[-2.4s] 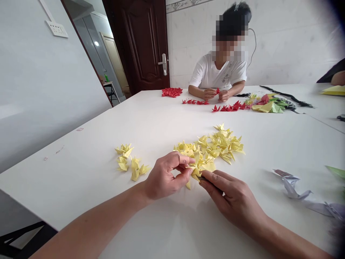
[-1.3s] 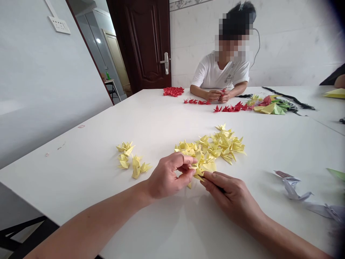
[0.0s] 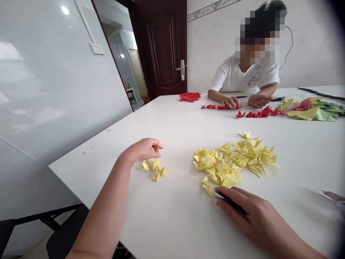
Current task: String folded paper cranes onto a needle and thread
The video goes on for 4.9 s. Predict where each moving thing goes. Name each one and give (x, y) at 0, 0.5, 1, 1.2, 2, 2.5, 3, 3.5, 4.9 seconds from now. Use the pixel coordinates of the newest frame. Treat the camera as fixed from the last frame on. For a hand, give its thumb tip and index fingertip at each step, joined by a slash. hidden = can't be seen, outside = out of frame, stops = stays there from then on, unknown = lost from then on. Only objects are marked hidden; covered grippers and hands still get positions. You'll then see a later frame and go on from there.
black thread snips: (231, 203) (231, 204) (248, 194) (246, 193) (253, 196) (240, 199) (241, 200) (238, 202) (237, 203)
yellow paper crane: (155, 149) (170, 147) (223, 183) (227, 191) (226, 178) (222, 185) (224, 185) hidden hidden
yellow paper crane: hidden (166, 158) (170, 156) (170, 156) (170, 156) (170, 156) (170, 156) (170, 156) (194, 163)
left hand: (160, 156)/(163, 151) (172, 150)/(175, 145) (220, 184)/(222, 172) (227, 193)/(230, 182) (222, 180)/(220, 174) (224, 190)/(226, 183) (221, 187)/(224, 185) (175, 149)/(178, 146) (187, 162)/(194, 163)
right hand: (222, 203)/(213, 193) (222, 203)/(213, 194) (230, 189)/(230, 198) (229, 188)/(235, 204) (238, 191)/(231, 189) (228, 195)/(226, 197) (228, 196)/(224, 200) (225, 198)/(221, 198) (224, 200)/(220, 197)

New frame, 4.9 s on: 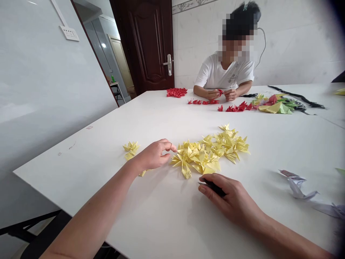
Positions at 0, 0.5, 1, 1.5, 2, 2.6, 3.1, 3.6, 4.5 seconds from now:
yellow paper crane: (177, 155) (177, 156) (176, 148) (180, 151) (181, 151) (186, 157) (187, 156) (195, 165) (198, 168)
left hand: (171, 154)/(177, 155) (173, 156)/(176, 158) (173, 146)/(172, 146) (174, 153)/(173, 152) (177, 153)/(174, 152) (186, 155)/(184, 153) (188, 156)/(186, 154) (193, 166)/(196, 159) (194, 168)/(199, 163)

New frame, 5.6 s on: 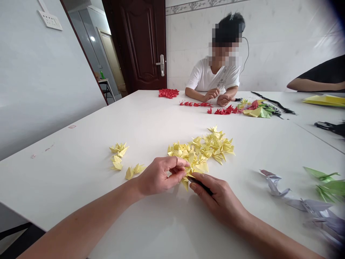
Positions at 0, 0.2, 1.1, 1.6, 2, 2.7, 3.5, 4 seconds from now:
black thread snips: (201, 185) (201, 185) (201, 184) (197, 191) (196, 192) (195, 194) (196, 193) (198, 189)
yellow paper crane: (187, 173) (187, 173) (178, 159) (171, 148) hidden hidden hidden hidden
yellow paper crane: hidden hidden hidden hidden hidden (117, 147) (126, 135) (170, 150)
left hand: (184, 174)/(189, 166) (184, 174)/(189, 167) (176, 159)/(179, 155) (169, 151)/(171, 142) (121, 131)/(124, 127) (118, 143)/(120, 140) (128, 136)/(127, 137) (167, 151)/(167, 148)

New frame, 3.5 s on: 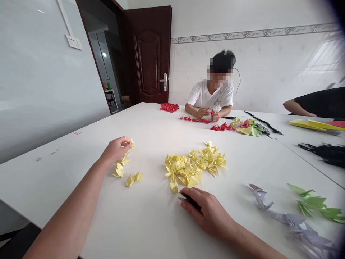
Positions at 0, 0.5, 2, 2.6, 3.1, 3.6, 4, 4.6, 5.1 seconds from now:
black thread snips: (191, 201) (193, 197) (195, 189) (194, 187) (193, 186) (192, 186) (193, 186) (193, 186) (194, 190)
yellow paper crane: (131, 144) (170, 160) (186, 180) (185, 179) (186, 178) (186, 178) (186, 178) (186, 178) (171, 156)
left hand: (132, 146)/(131, 146) (167, 161)/(167, 158) (182, 184)/(187, 177) (183, 183)/(187, 177) (182, 182)/(187, 177) (182, 182)/(187, 177) (182, 182)/(187, 177) (182, 181)/(186, 175) (172, 160)/(171, 152)
right hand: (185, 203)/(179, 198) (187, 195)/(182, 189) (192, 191)/(189, 186) (193, 189)/(187, 184) (194, 189)/(187, 185) (194, 188)/(188, 186) (194, 189)/(188, 185) (194, 188)/(189, 186) (191, 191)/(187, 185)

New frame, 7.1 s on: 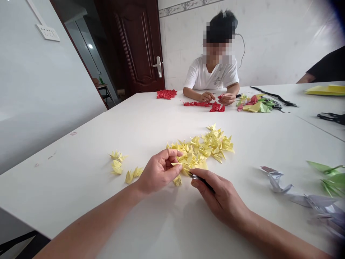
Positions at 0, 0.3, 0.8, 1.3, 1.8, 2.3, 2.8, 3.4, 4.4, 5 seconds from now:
black thread snips: (202, 181) (203, 180) (203, 180) (202, 179) (202, 180) (199, 180) (194, 183) (193, 183) (195, 190) (195, 189)
yellow paper crane: (183, 166) (183, 167) (185, 168) (184, 167) (184, 167) (172, 158) (175, 157) (180, 160) hidden hidden
yellow paper crane: (118, 156) (118, 156) (118, 156) (118, 156) (118, 156) (118, 156) (118, 156) (118, 156) (118, 156) (136, 144)
left hand: (181, 166)/(183, 156) (182, 167)/(184, 156) (185, 170)/(186, 157) (184, 170)/(185, 157) (184, 170)/(185, 157) (172, 157)/(174, 151) (173, 160)/(179, 154) (175, 162)/(180, 158) (115, 151)/(113, 147) (136, 144)/(137, 136)
right hand: (197, 180)/(189, 174) (197, 178)/(190, 173) (196, 178)/(193, 177) (196, 178)/(193, 177) (196, 179)/(192, 177) (193, 181)/(188, 176) (191, 188)/(186, 181) (190, 189)/(185, 179) (189, 191)/(185, 185) (191, 190)/(186, 184)

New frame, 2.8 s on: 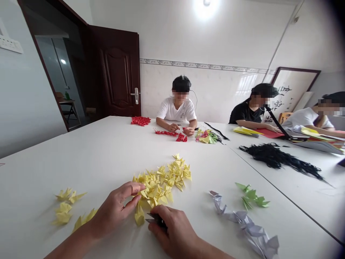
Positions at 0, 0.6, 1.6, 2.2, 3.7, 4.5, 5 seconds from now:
black thread snips: (158, 220) (156, 220) (158, 228) (158, 227) (171, 212) (160, 220) (165, 241)
yellow paper crane: (72, 196) (72, 196) (72, 196) (100, 179) (152, 199) (145, 203) (153, 210)
left hand: (139, 196)/(145, 189) (140, 198)/(146, 192) (69, 191)/(66, 185) (100, 179)/(103, 169) (149, 206)/(149, 192) (146, 205)/(143, 189) (149, 215)/(149, 191)
right hand: (154, 227)/(150, 219) (153, 228)/(149, 217) (152, 231)/(149, 224) (154, 229)/(149, 223) (161, 212)/(160, 204) (152, 218)/(150, 215) (150, 214)/(150, 226)

